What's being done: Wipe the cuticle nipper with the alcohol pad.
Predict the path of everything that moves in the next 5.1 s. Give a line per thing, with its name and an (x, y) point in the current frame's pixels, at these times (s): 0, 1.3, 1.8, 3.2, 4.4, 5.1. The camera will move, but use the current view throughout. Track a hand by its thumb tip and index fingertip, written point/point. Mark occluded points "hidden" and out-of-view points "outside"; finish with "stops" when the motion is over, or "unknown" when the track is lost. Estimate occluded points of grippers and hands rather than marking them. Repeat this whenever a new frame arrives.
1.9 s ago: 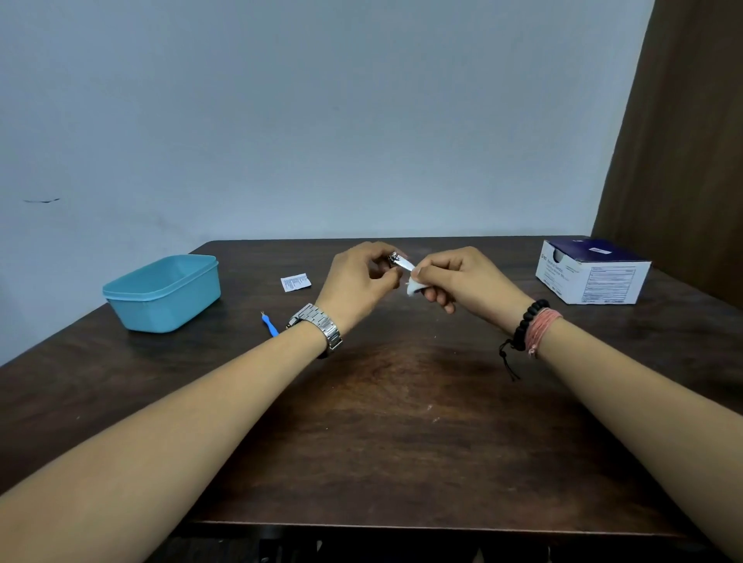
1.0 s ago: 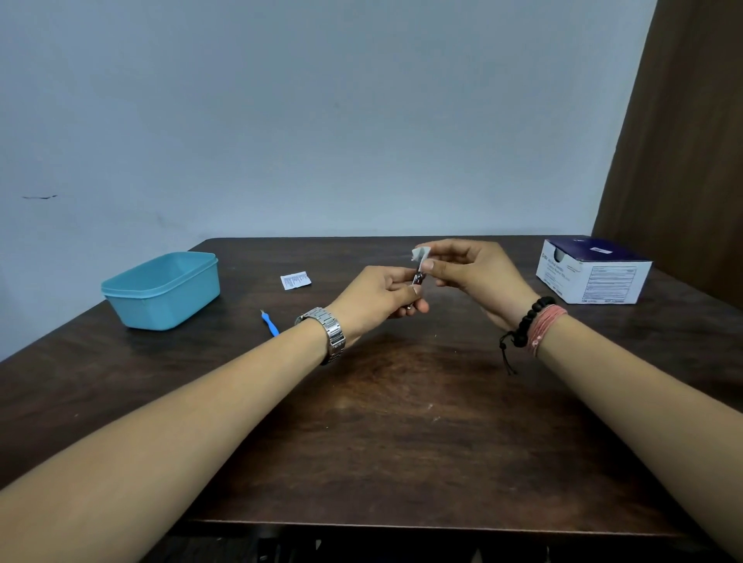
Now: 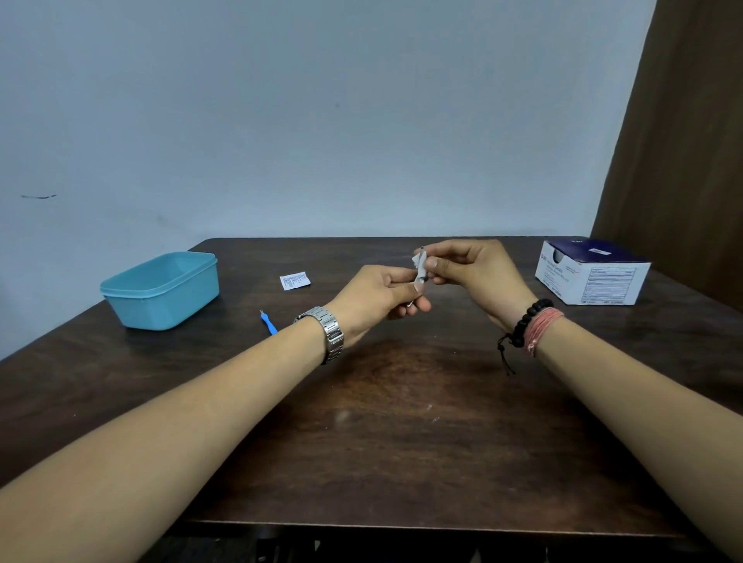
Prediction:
white alcohol pad: (419, 261) (418, 261) (421, 254) (416, 262) (422, 252) (429, 242)
left hand: (422, 284)/(434, 283) (425, 283)/(430, 271) (426, 289)/(428, 270) (421, 279)/(423, 256) (424, 282)/(423, 259) (413, 273)/(423, 274)
right hand: (428, 263)/(420, 253) (422, 260)/(413, 259) (423, 254)/(417, 252) (418, 261)/(413, 258) (420, 255)/(417, 251) (428, 245)/(425, 240)

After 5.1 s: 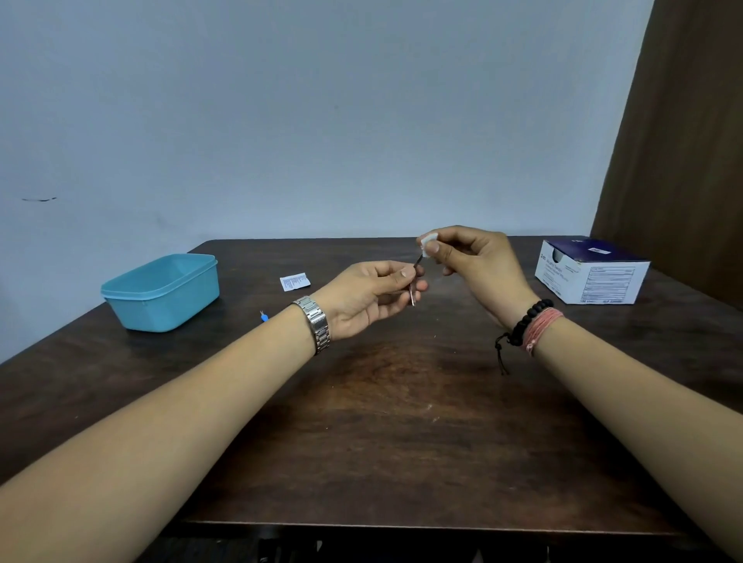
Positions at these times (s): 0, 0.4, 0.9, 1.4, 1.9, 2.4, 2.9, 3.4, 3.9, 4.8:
silver metal nail clipper (cuticle nipper): (414, 274) (408, 272) (406, 266) (414, 281) (407, 266) (401, 257) (405, 256) (414, 251) (415, 254) (409, 257)
white alcohol pad: (428, 243) (417, 268) (420, 269) (412, 275) (413, 275) (414, 274) (419, 259) (430, 244) (437, 237) (425, 249)
left hand: (412, 273)/(423, 274) (406, 264)/(410, 254) (405, 261)/(408, 253) (411, 266)/(413, 260) (406, 261)/(408, 252) (401, 255)/(397, 236) (399, 254)/(401, 253) (405, 253)/(410, 257) stops
right hand: (427, 245)/(424, 240) (414, 273)/(421, 267) (424, 263)/(422, 263) (411, 270)/(417, 268) (412, 269)/(416, 267) (415, 267)/(417, 265) (414, 274)/(410, 253) (417, 250)/(417, 246) (420, 245)/(422, 243) (416, 254)/(411, 250)

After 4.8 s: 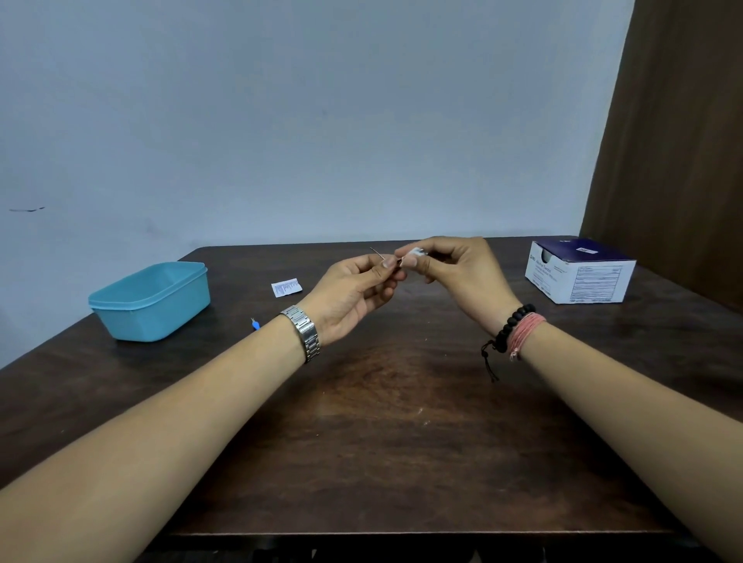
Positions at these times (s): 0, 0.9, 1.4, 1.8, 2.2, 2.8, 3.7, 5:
silver metal nail clipper (cuticle nipper): (398, 261) (381, 253) (383, 254) (366, 238) (383, 253) (397, 267) (396, 267) (386, 270)
white alcohol pad: (414, 253) (399, 267) (405, 274) (416, 280) (403, 269) (410, 276) (403, 267) (399, 279)
left hand: (393, 261)/(400, 264) (374, 248)/(370, 241) (378, 252)/(380, 242) (365, 243)/(368, 230) (375, 250)/(384, 240) (391, 258)/(402, 249) (390, 261)/(393, 258) (380, 257)/(386, 253)
right hand: (406, 258)/(400, 254) (404, 263)/(401, 254) (406, 276)/(401, 262) (421, 276)/(411, 273) (408, 268)/(404, 263) (406, 277)/(401, 285) (403, 267)/(398, 264) (403, 271)/(396, 271)

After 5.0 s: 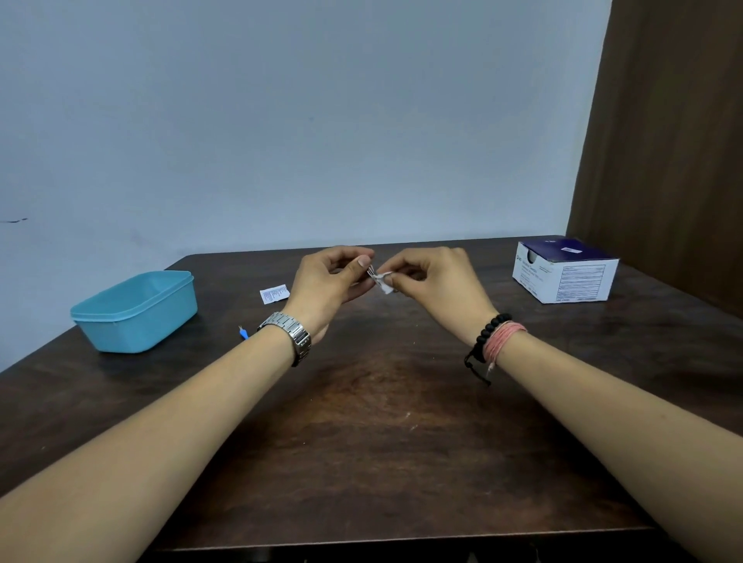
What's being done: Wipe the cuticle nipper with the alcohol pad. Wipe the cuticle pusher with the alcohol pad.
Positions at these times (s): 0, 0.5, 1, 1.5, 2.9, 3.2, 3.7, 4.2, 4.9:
silver metal nail clipper (cuticle nipper): (373, 274) (381, 278) (385, 274) (384, 273) (382, 276) (384, 270) (384, 273) (259, 217) hidden
white alcohol pad: (385, 283) (388, 274) (393, 276) (399, 271) (395, 280) (401, 280) (388, 271) (387, 291) (377, 306)
left hand: (366, 261)/(372, 257) (376, 264)/(379, 262) (379, 262)/(377, 265) (380, 266)/(375, 266) (385, 283)/(387, 269) (383, 272)/(384, 256) (376, 264)/(377, 261) (248, 212)/(252, 201) (173, 274)/(184, 267)
right hand: (389, 275)/(382, 275) (386, 273)/(388, 274) (384, 283)/(386, 272) (391, 275)/(392, 270) (390, 284)/(400, 268) (393, 276)/(400, 265) (385, 275)/(385, 271) (388, 284)/(381, 282) (378, 299)/(374, 298)

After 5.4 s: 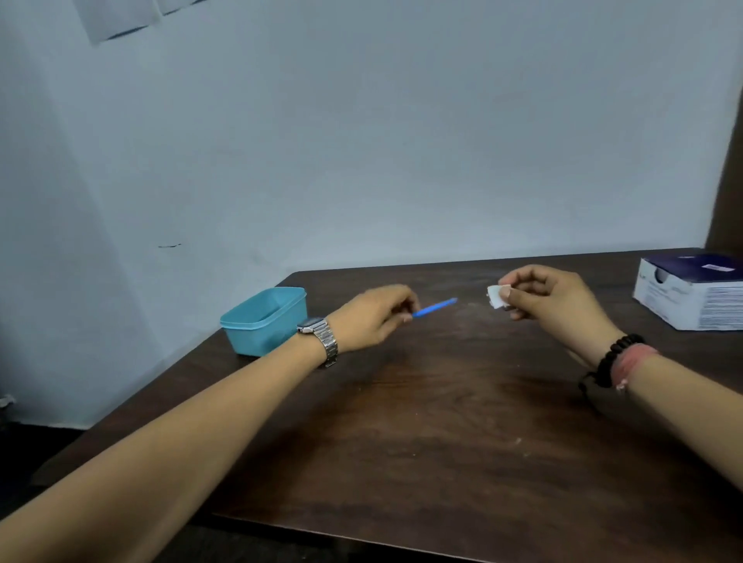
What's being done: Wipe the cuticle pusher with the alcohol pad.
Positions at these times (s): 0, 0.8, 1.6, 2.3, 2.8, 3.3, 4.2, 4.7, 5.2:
white alcohol pad: (497, 296) (496, 287) (499, 282) (506, 277) (505, 276) (500, 288) (493, 292) (489, 294) (476, 330)
blue cuticle pusher: (427, 310) (496, 305) (496, 305) (498, 306) (499, 306) (499, 308) (505, 284) (501, 286) (464, 290)
left hand: (406, 315)/(413, 310) (481, 319)/(485, 318) (483, 316)/(492, 314) (484, 318)/(491, 315) (485, 316)/(493, 315) (485, 318)/(491, 316) (482, 313)/(489, 325) (482, 300)/(487, 301) (457, 278)/(461, 275)
right hand: (502, 292)/(502, 289) (499, 292)/(498, 285) (503, 281)/(498, 277) (510, 278)/(504, 273) (503, 280)/(499, 275) (498, 290)/(496, 289) (492, 293)/(490, 289) (488, 297)/(483, 296) (472, 329)/(471, 331)

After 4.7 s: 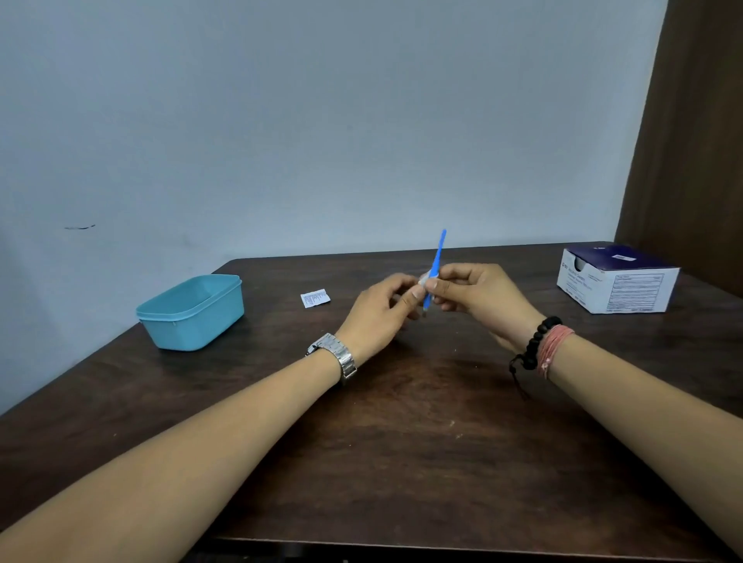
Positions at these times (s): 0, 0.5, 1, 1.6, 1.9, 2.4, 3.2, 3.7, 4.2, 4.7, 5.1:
white alcohol pad: (426, 281) (413, 317) (420, 294) (430, 287) (416, 299) (423, 303) (418, 323) (411, 302) (430, 283) (446, 265) (447, 266)
blue cuticle pusher: (434, 270) (397, 274) (402, 279) (395, 275) (402, 274) (394, 269) (391, 269) (410, 293) (441, 269) (440, 283) (441, 287)
left hand: (420, 287)/(425, 288) (396, 264)/(400, 261) (401, 271)/(406, 265) (393, 267)/(397, 254) (398, 271)/(403, 258) (386, 262)/(394, 249) (384, 263)/(391, 250) (410, 285)/(419, 273) (426, 304)/(429, 304) (429, 313)/(430, 321) (431, 317)/(431, 324)
right hand: (425, 284)/(420, 282) (410, 316)/(408, 318) (421, 296)/(416, 294) (431, 290)/(424, 289) (415, 301)/(410, 306) (420, 306)/(418, 312) (417, 328)/(413, 335) (411, 309)/(404, 308) (421, 289)/(416, 289) (439, 267)/(432, 267) (443, 263)/(435, 268)

